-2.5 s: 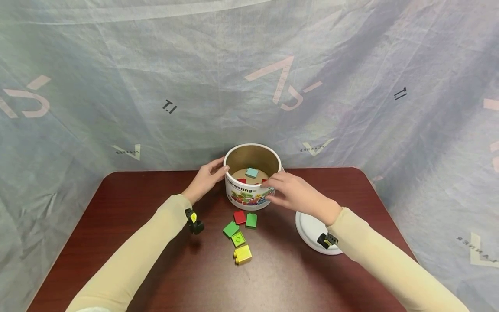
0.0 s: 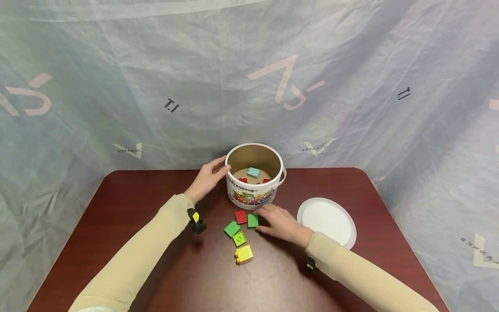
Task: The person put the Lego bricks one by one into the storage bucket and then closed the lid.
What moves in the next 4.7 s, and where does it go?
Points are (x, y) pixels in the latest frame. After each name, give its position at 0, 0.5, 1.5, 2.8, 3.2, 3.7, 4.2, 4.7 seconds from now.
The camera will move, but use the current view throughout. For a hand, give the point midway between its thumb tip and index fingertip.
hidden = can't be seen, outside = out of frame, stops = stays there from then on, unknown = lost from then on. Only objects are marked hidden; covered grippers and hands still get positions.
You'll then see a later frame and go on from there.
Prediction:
green Lego brick: (253, 221) (253, 221) (256, 221) (260, 203) (263, 188) (264, 175) (262, 166) (258, 163)
right hand: (255, 221) (254, 222) (258, 222) (262, 202) (265, 188) (267, 175) (265, 167) (261, 163)

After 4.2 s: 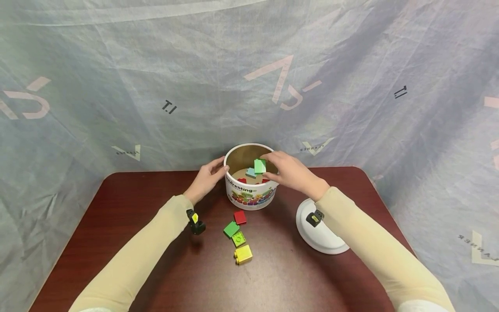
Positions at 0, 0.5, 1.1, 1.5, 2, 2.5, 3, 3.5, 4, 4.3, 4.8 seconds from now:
right hand: (263, 168) (259, 163) (261, 164) (264, 169) (267, 181) (263, 198) (258, 214) (254, 232) (252, 245) (251, 249) (249, 251)

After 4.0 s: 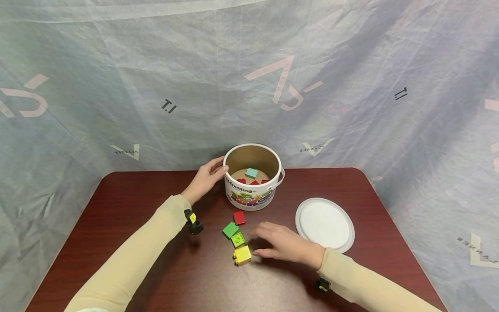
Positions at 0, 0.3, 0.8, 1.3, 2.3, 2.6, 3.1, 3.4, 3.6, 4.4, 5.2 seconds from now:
yellow Lego brick: (242, 255) (242, 255) (242, 255) (242, 255) (252, 231) (254, 218) (257, 196) (258, 185) (258, 179) (254, 164) (249, 163)
right hand: (252, 246) (250, 250) (248, 252) (247, 255) (256, 231) (260, 217) (263, 197) (264, 186) (264, 179) (259, 164) (254, 162)

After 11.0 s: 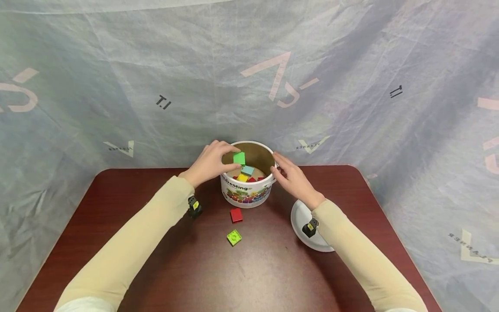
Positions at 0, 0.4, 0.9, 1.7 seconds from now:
green Lego brick: (239, 159) (240, 157) (244, 175) (244, 175)
left hand: (240, 160) (241, 157) (238, 156) (233, 171)

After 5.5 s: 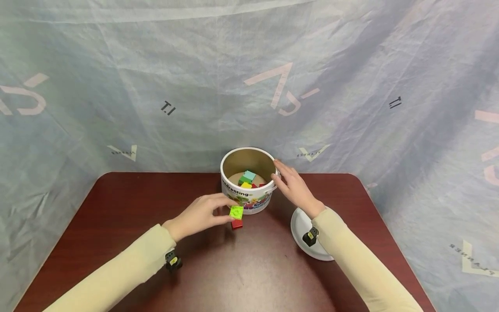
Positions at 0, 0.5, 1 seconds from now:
lime green printed Lego brick: (236, 212) (236, 186) (236, 174)
left hand: (236, 215) (234, 189) (235, 176)

